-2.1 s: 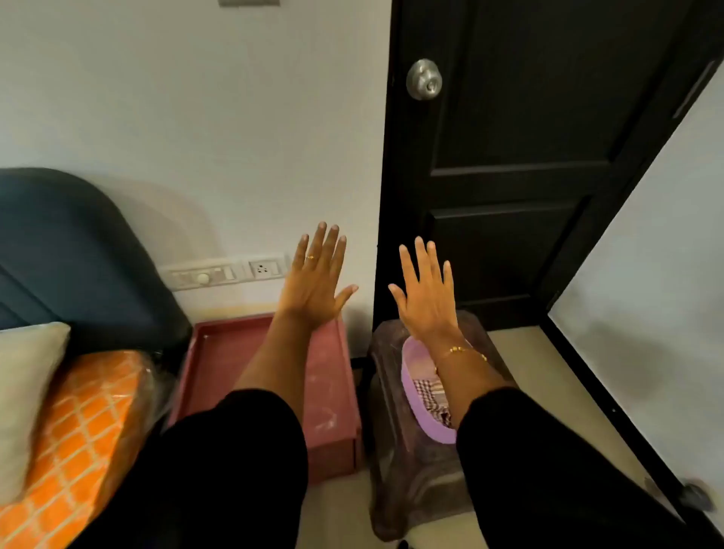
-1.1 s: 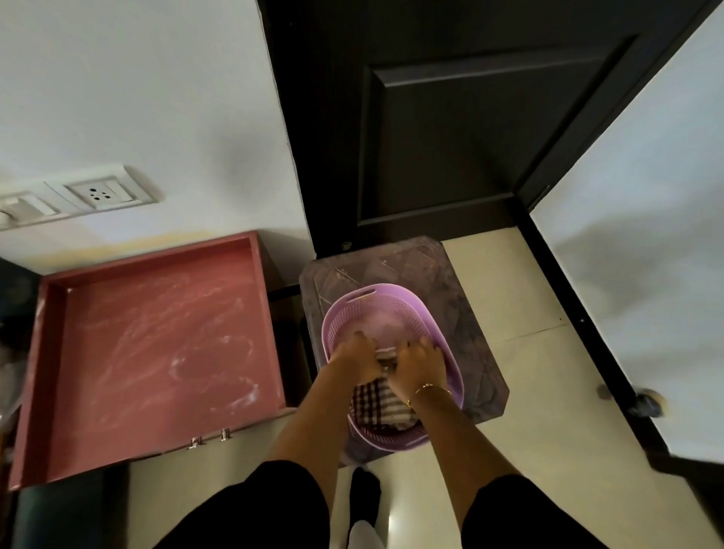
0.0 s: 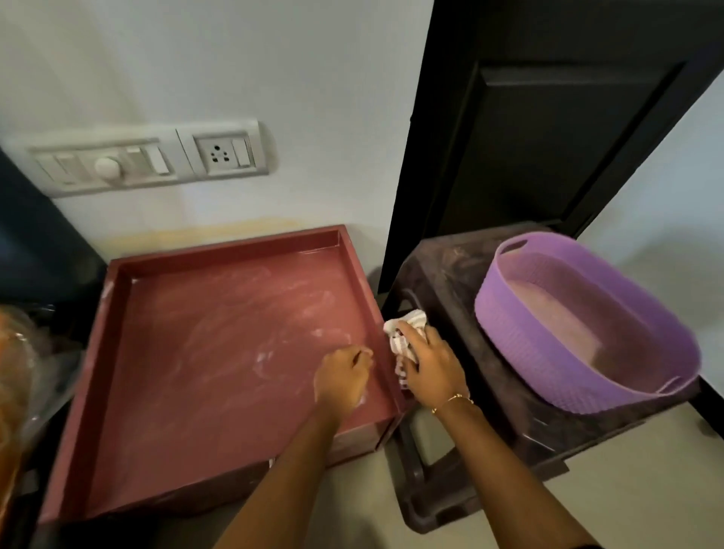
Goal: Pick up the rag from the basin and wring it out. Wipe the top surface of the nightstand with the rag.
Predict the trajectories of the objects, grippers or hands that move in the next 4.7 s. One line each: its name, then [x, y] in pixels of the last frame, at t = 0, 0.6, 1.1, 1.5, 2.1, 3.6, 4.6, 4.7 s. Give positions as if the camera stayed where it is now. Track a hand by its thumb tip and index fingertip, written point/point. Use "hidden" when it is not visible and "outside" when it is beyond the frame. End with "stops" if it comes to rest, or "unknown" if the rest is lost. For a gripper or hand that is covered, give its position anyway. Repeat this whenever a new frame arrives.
checkered rag: [405, 342] [401, 383] [405, 385] [401, 374] [393, 349] [381, 351] [368, 299] [364, 298]
left hand: [362, 352]/[371, 358] [374, 336]/[369, 328] [376, 339]/[368, 309] [376, 338]/[369, 307] [375, 337]/[370, 306] [371, 333]/[377, 315] [358, 297]/[353, 268] [358, 297]/[353, 268]
right hand: [398, 358]/[393, 320] [388, 365]/[392, 342] [387, 368]/[400, 338] [385, 356]/[391, 333] [390, 333]/[385, 295] [376, 322]/[377, 313] [368, 286]/[369, 284] [362, 283]/[364, 277]

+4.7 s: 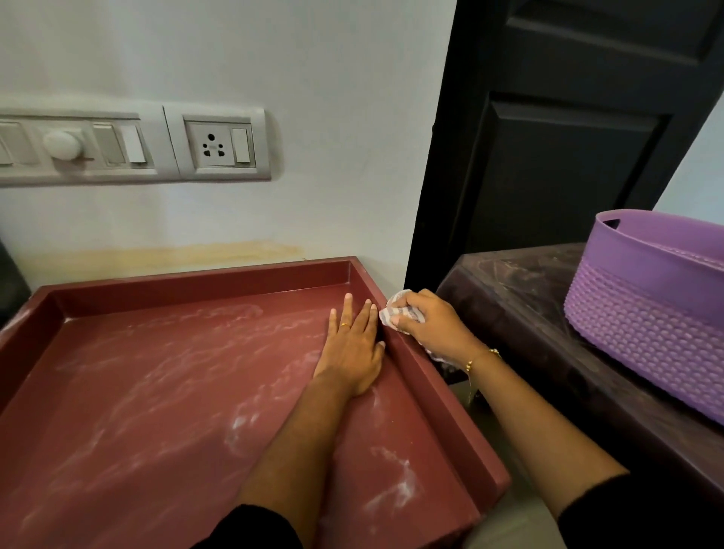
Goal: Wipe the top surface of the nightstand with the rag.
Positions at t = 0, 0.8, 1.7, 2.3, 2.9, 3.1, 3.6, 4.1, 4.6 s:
checkered rag: [402, 315] [394, 304] [380, 283] [362, 265] [357, 262] [356, 259] [351, 260] [349, 263] [319, 268]
left hand: [381, 335]/[372, 298] [383, 337]/[373, 299] [360, 313]/[358, 279] [362, 314]/[360, 279] [363, 316]/[361, 281] [363, 316]/[360, 280] [303, 284]/[303, 268] [251, 289]/[247, 256] [249, 288]/[248, 252]
right hand: [389, 310]/[390, 305] [379, 302]/[384, 298] [363, 276]/[368, 276] [355, 259]/[360, 262] [353, 262]/[354, 262] [355, 258]/[351, 257] [323, 265]/[334, 262] [323, 267]/[331, 262] [296, 270]/[303, 264]

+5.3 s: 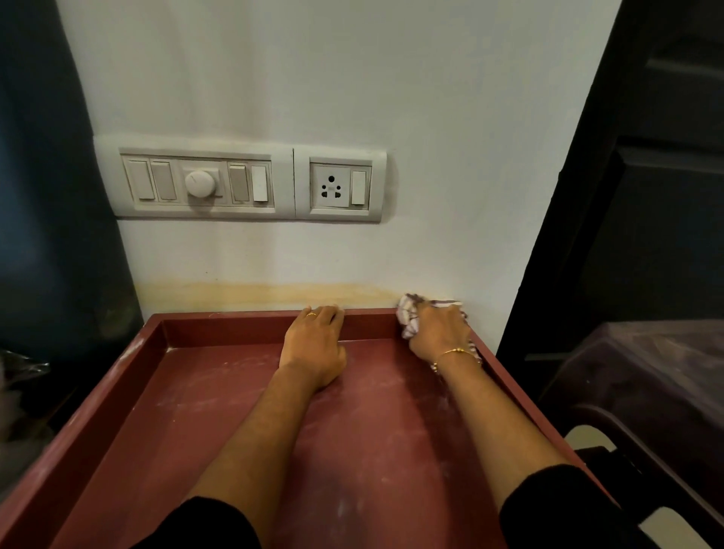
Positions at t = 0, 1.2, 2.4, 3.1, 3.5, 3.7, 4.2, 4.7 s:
checkered rag: [429, 319] [344, 319] [275, 319] [258, 319] [229, 322] [238, 319] [228, 319] [192, 311]
left hand: [343, 334]/[345, 296] [239, 325]/[236, 310] [238, 333]/[235, 314] [166, 333]/[175, 317] [151, 344]/[162, 319] [150, 344]/[161, 322] [148, 345]/[159, 323] [109, 360]/[124, 348]
right hand: [411, 330]/[420, 315] [330, 335]/[336, 314] [261, 333]/[266, 314] [234, 333]/[239, 314] [206, 335]/[213, 313] [224, 332]/[226, 309] [199, 329]/[202, 312] [156, 328]/[150, 311]

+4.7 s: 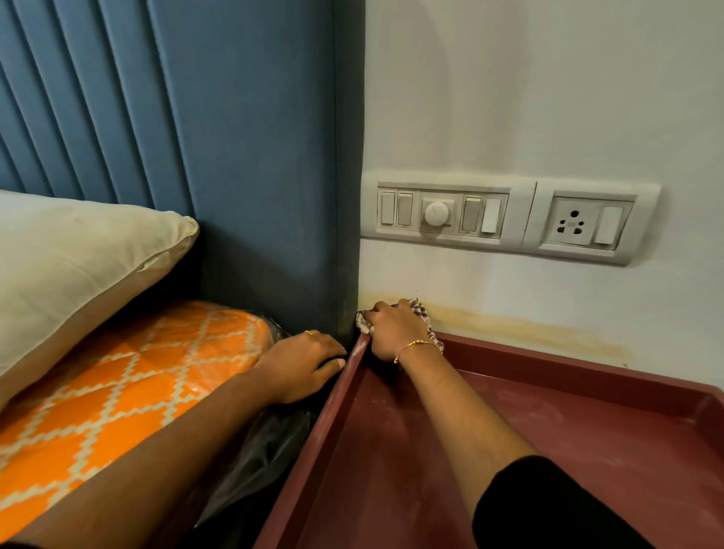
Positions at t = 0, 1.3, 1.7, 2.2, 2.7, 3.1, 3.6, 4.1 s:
checkered rag: [398, 323] [389, 355] [384, 371] [377, 368] [373, 388] [373, 403] [373, 427] [364, 422]
left hand: [350, 356]/[354, 347] [356, 413]/[352, 392] [352, 417]/[344, 398] [353, 421]/[340, 401] [356, 411]/[326, 401] [354, 405]/[308, 404] [312, 522]/[277, 432] [313, 544]/[281, 410]
right hand: [371, 333]/[365, 316] [370, 328]/[371, 309] [357, 337]/[353, 322] [358, 339]/[354, 328] [352, 354]/[350, 338] [349, 363]/[344, 351] [346, 383]/[348, 374] [345, 382]/[333, 360]

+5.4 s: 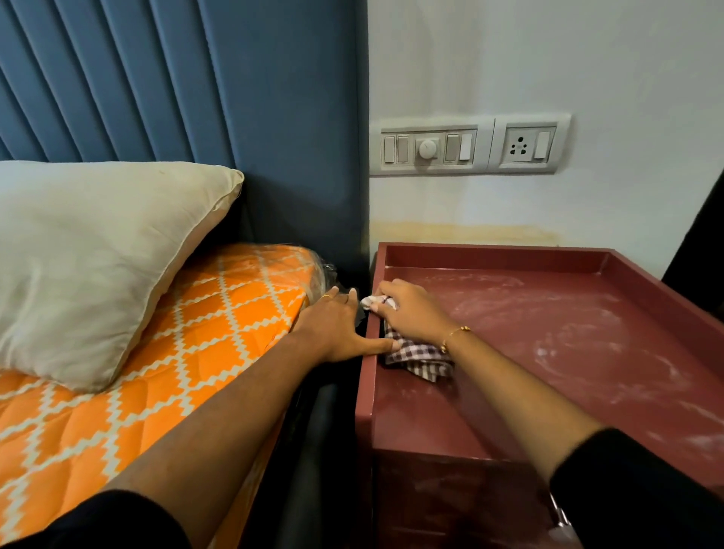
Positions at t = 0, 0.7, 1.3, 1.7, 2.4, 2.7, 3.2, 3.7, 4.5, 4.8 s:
checkered rag: [409, 346] [409, 356] [415, 374] [417, 391] [421, 442] [424, 459] [450, 414] [639, 306] [600, 292] [594, 285]
left hand: [398, 344]/[360, 286] [391, 364]/[359, 292] [366, 435]/[355, 317] [368, 432]/[366, 325] [363, 433]/[364, 326] [363, 433]/[364, 329] [393, 462]/[372, 325] [527, 324]/[507, 300] [521, 297]/[488, 273] [512, 295]/[487, 267]
right hand: [371, 301]/[382, 308] [370, 310]/[379, 315] [370, 327]/[379, 334] [369, 345]/[376, 348] [362, 383]/[369, 385] [362, 396]/[366, 395] [398, 352]/[393, 353] [629, 263]/[625, 255] [575, 290]/[568, 291] [561, 281]/[560, 277]

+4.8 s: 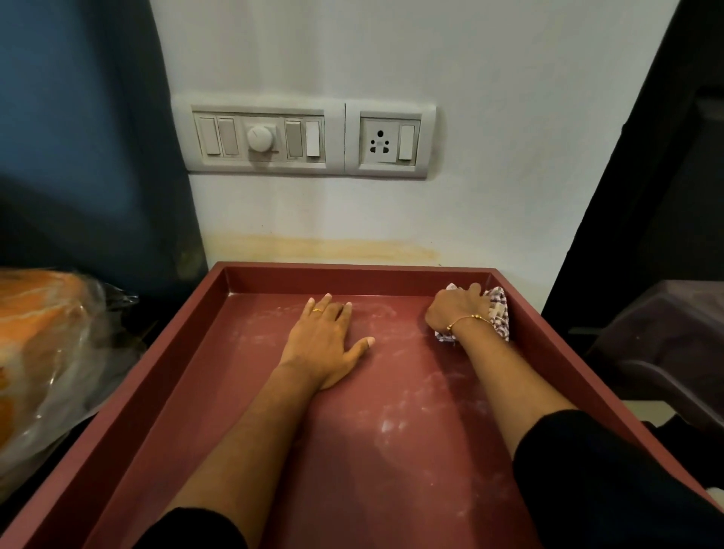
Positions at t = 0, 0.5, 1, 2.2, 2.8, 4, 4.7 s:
checkered rag: [473, 312] [479, 317] [426, 316] [340, 308] [286, 321] [293, 309] [304, 323]
left hand: [372, 334]/[350, 295] [378, 337]/[345, 292] [374, 338]/[336, 291] [244, 325]/[239, 285] [219, 307]/[229, 274] [216, 305]/[228, 280] [230, 312]/[235, 280]
right hand: [437, 309]/[440, 302] [450, 309]/[455, 307] [398, 311]/[381, 304] [305, 307]/[301, 301] [247, 332]/[232, 323] [260, 313]/[246, 303] [273, 330]/[257, 322]

